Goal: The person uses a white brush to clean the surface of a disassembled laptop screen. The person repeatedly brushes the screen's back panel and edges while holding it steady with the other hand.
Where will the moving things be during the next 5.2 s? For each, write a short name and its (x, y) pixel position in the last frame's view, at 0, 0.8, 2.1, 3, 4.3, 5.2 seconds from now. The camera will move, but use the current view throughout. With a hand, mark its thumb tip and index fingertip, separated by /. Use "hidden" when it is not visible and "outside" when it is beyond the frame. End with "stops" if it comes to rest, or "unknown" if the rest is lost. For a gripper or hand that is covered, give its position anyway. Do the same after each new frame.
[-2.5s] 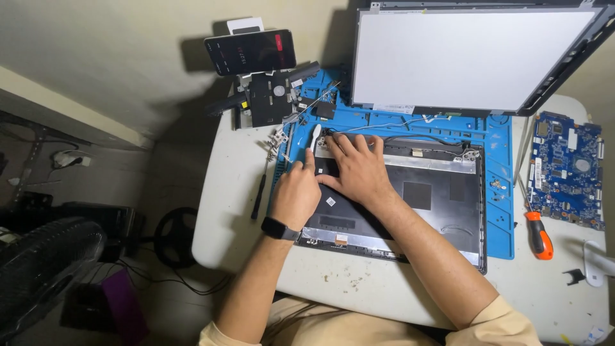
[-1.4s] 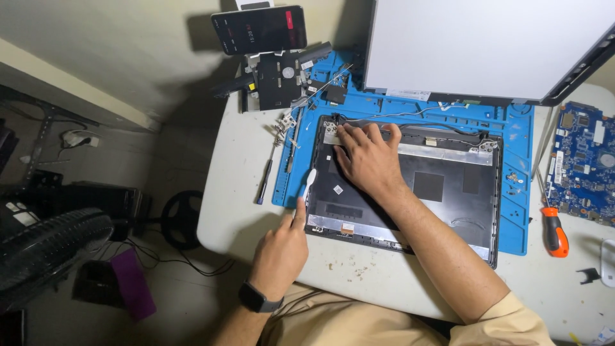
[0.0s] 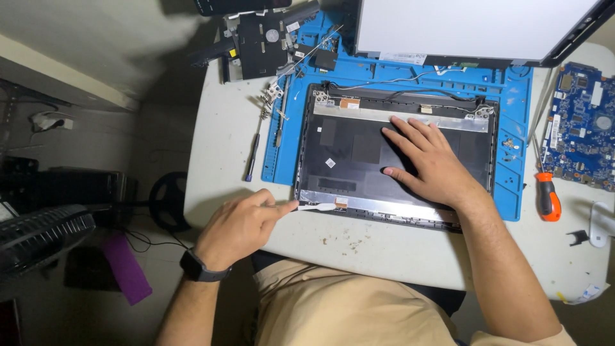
white toothbrush: (315, 207) (335, 212) (454, 235) (400, 221) (363, 217) (310, 112)
left hand: (270, 211)/(293, 207) (297, 211)/(312, 212) (402, 228)/(432, 231) (365, 216)/(369, 226) (322, 220)/(341, 215) (296, 140)/(300, 128)
right hand: (382, 171)/(383, 130) (392, 170)/(393, 133) (449, 158)/(457, 136) (448, 154)/(455, 133) (444, 151)/(450, 132) (408, 172)/(411, 137)

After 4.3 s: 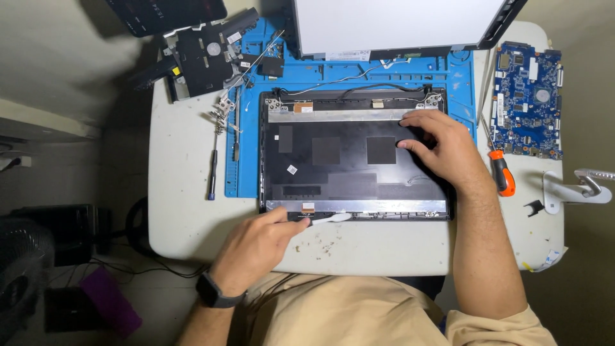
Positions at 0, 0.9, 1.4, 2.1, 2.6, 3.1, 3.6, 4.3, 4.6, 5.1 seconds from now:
white toothbrush: (329, 219) (263, 122) (268, 112) (286, 102) (333, 108) (324, 105) (340, 119) (330, 103) (331, 108) (282, 107)
left hand: (288, 229)/(307, 221) (252, 152)/(255, 139) (265, 139)/(265, 129) (281, 132)/(283, 121) (321, 143)/(326, 126) (315, 138)/(319, 123) (323, 152)/(330, 138) (312, 137)/(321, 122) (313, 138)/(321, 124) (273, 139)/(276, 125)
right hand: (398, 144)/(401, 124) (366, 169)/(365, 134) (367, 167)/(367, 132) (369, 169)/(370, 134) stops

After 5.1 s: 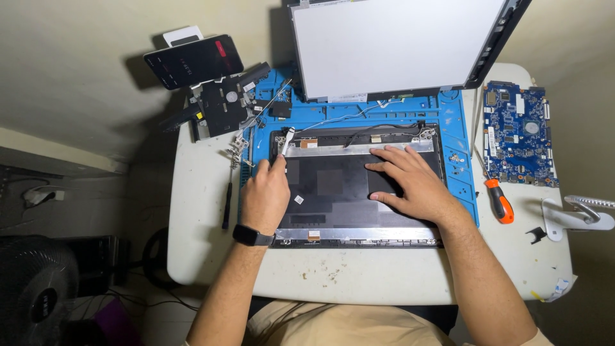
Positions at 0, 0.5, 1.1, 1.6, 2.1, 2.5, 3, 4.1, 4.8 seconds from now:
white toothbrush: (286, 144) (293, 148) (291, 154) (285, 154) (276, 155) (281, 164) (290, 155) (345, 145) (307, 148)
left hand: (279, 172)/(282, 160) (289, 181)/(291, 167) (284, 188)/(287, 172) (276, 187)/(279, 172) (270, 186)/(273, 172) (274, 192)/(276, 180) (282, 185)/(285, 173) (332, 175)/(339, 159) (301, 178)/(304, 164)

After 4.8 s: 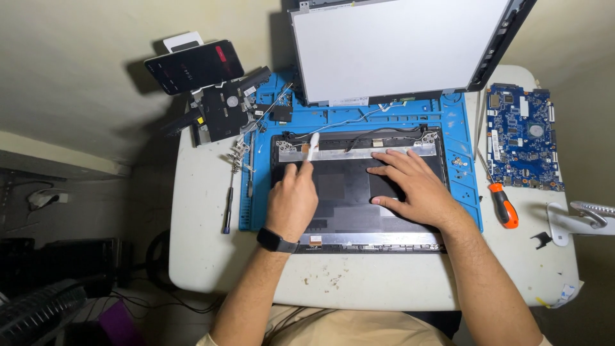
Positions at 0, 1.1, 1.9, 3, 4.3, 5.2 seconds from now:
white toothbrush: (311, 149) (310, 157) (276, 148) (295, 173) (350, 170) (352, 175)
left hand: (305, 179)/(309, 165) (302, 189)/(305, 174) (273, 174)/(275, 164) (287, 203)/(290, 193) (330, 184)/(331, 183) (330, 186)/(329, 187)
right hand: (369, 203)/(369, 173) (369, 202)/(368, 172) (369, 202)/(368, 171) (368, 203)/(367, 172) (406, 162)/(397, 154) (432, 150)/(441, 139)

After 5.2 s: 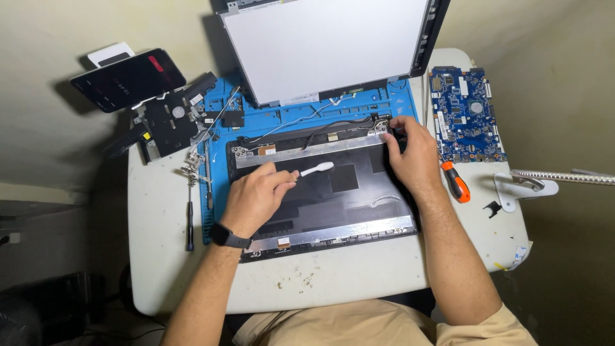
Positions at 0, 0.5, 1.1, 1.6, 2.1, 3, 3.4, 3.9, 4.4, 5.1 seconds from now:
white toothbrush: (313, 170) (342, 185) (377, 172) (398, 201) (385, 135) (392, 170) (396, 177) (397, 177) (402, 199) (404, 224)
left hand: (292, 184)/(292, 184) (317, 196)/(317, 197) (352, 182)/(352, 183) (371, 204)/(370, 204) (363, 149)/(369, 145) (366, 177)/(368, 179) (368, 183)/(370, 186) (370, 186)/(372, 189) (375, 210)/(378, 211) (369, 234)/(382, 230)
right hand: (386, 136)/(393, 124) (394, 137)/(399, 124) (403, 139)/(409, 125) (413, 131)/(413, 125) (420, 129)/(429, 118) (403, 138)/(412, 128) (398, 143)/(407, 136) (398, 143)/(407, 138) stops

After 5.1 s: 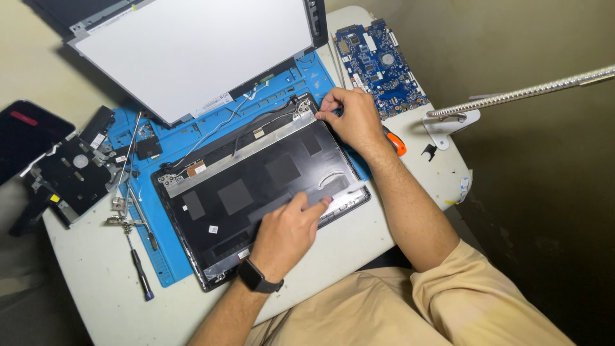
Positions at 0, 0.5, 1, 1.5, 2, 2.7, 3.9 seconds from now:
white toothbrush: (345, 192) (346, 202) (285, 239) (297, 224) (229, 263) (245, 254) (183, 281)
left hand: (315, 213)/(326, 205) (319, 216)/(329, 214) (252, 259)/(264, 254) (263, 246)/(281, 237) (201, 283)/(209, 281) (227, 274)/(226, 277) (163, 302)/(160, 304)
right hand: (317, 117)/(323, 110) (313, 118)/(320, 111) (310, 115)/(316, 113) (302, 112)/(310, 111) (288, 123)/(291, 118) (267, 150)/(267, 138) (269, 147)/(266, 137)

